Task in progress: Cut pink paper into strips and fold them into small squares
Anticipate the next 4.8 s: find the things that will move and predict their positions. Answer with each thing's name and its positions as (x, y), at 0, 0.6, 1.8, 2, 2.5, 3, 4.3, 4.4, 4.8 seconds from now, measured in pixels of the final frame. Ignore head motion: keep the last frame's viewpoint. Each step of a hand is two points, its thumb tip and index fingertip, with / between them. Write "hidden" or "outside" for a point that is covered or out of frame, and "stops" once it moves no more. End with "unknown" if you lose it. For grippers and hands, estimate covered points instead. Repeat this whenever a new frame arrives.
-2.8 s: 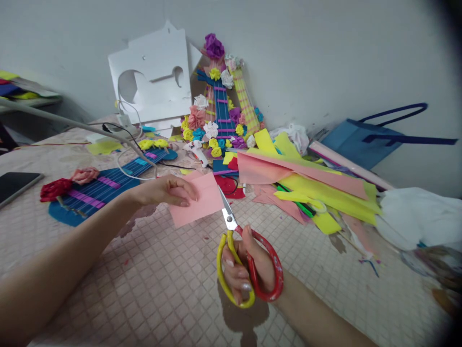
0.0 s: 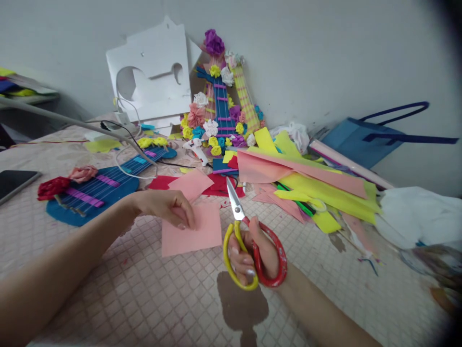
scissors with red and yellow handles: (246, 235) (250, 222) (254, 216) (258, 214) (270, 211) stops
small pink paper square: (191, 227) (188, 184) (193, 183) stops
left hand: (186, 228)/(196, 228) (184, 183)/(188, 162) (191, 192)/(194, 182) (186, 191)/(193, 182) (185, 189)/(189, 183) (184, 190)/(189, 185) (184, 193)/(188, 186) (183, 194)/(188, 186) (185, 190)/(188, 186)
right hand: (254, 215)/(236, 250) (245, 214)/(243, 233) (247, 220)/(259, 217) (253, 217)/(263, 215) (266, 212)/(276, 210) (271, 210)/(277, 205) (273, 211)/(279, 203) stops

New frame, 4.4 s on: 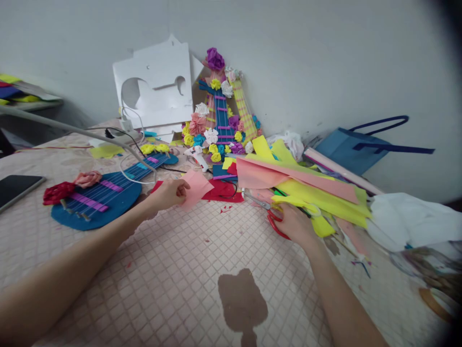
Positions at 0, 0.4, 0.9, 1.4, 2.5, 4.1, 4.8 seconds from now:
large pink paper sheet: (289, 176) (289, 176) (285, 174) (291, 182) (240, 283) (218, 240) (217, 243)
left hand: (185, 199)/(189, 192) (187, 195)/(190, 191) (189, 197)/(191, 193) (185, 197)/(187, 195) (184, 201)/(188, 194) (172, 204)/(173, 205) unknown
right hand: (271, 215)/(277, 208) (273, 216)/(276, 210) (294, 178)/(291, 173) (325, 172)/(320, 169) (297, 251)/(283, 247) (291, 225)/(293, 228) (285, 255)/(272, 243)

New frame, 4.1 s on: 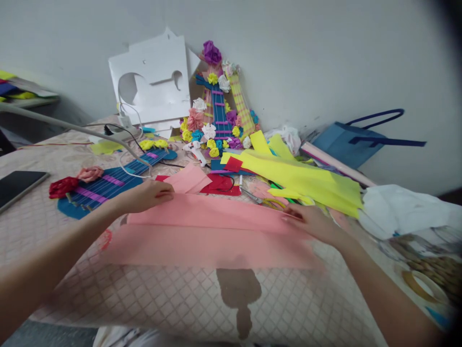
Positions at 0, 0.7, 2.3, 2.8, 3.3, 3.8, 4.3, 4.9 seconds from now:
large pink paper sheet: (215, 229) (215, 232) (203, 260) (211, 245) (215, 232) (208, 229) (212, 228) (208, 225)
right hand: (285, 215)/(286, 218) (279, 243)/(267, 232) (263, 198)/(267, 198) (273, 202)/(275, 206) (288, 226)/(287, 227) (272, 250)/(263, 246) (276, 210)/(272, 209) (273, 200)/(267, 201)

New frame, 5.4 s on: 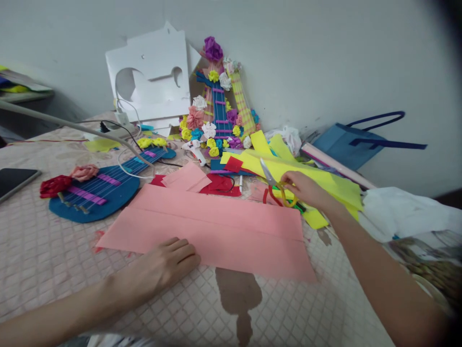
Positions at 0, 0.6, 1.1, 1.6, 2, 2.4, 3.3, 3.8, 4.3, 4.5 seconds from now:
scissors with red and yellow handles: (276, 188) (238, 230) (227, 219) (262, 226) (285, 227) (305, 233) (351, 272) (364, 289) stops
large pink paper sheet: (212, 229) (212, 229) (212, 229) (212, 229) (215, 233) (211, 221) (209, 217) (212, 217) (209, 216) (208, 216)
left hand: (190, 263)/(202, 267) (245, 225)/(246, 219) (235, 212)/(242, 210) (223, 226)/(223, 227) (196, 195)/(195, 196) (189, 184)/(188, 185) (274, 238)/(267, 230) (276, 231)/(267, 228) (276, 227)/(267, 226) (275, 227)/(268, 225)
right hand: (287, 185)/(282, 185) (247, 214)/(246, 214) (242, 232)/(241, 218) (262, 232)/(257, 217) (282, 231)/(277, 220) (302, 237)/(296, 225) (338, 269)/(334, 254) (345, 289)/(339, 272) (354, 289)/(348, 272) (350, 289)/(344, 272)

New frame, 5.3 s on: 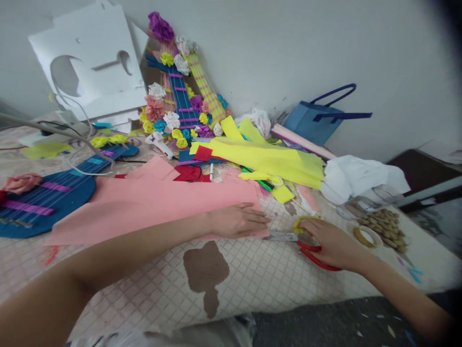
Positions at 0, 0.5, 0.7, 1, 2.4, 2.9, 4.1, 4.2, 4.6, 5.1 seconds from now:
left hand: (255, 235)/(269, 233) (254, 234)/(272, 225) (252, 236)/(270, 224) (255, 242)/(276, 234) (252, 235)/(269, 224) (252, 235)/(268, 223) stops
right hand: (303, 244)/(299, 235) (303, 246)/(299, 238) (302, 245)/(299, 238) (302, 244)/(301, 238) (304, 244)/(307, 241) (300, 244)/(303, 240) (299, 247)/(300, 240) (299, 247)/(300, 241) (301, 244)/(304, 242) (294, 247)/(297, 240)

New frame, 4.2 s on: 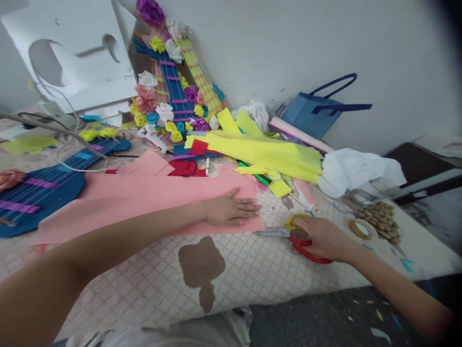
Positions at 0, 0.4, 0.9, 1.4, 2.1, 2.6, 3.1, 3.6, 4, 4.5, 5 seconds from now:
scissors with red and yellow handles: (295, 236) (297, 237) (291, 235) (293, 236) (287, 236) (284, 235) (284, 236) (277, 236) (280, 237) (273, 238) (272, 238)
right hand: (296, 240)/(297, 234) (297, 237)/(300, 235) (291, 240)/(293, 233) (293, 238)/(295, 233) (287, 239)/(292, 235) (285, 239)/(286, 232) (284, 240)/(288, 235) (277, 241)/(280, 232) (282, 240)/(282, 233) (275, 242)/(275, 234) (275, 244)/(275, 235)

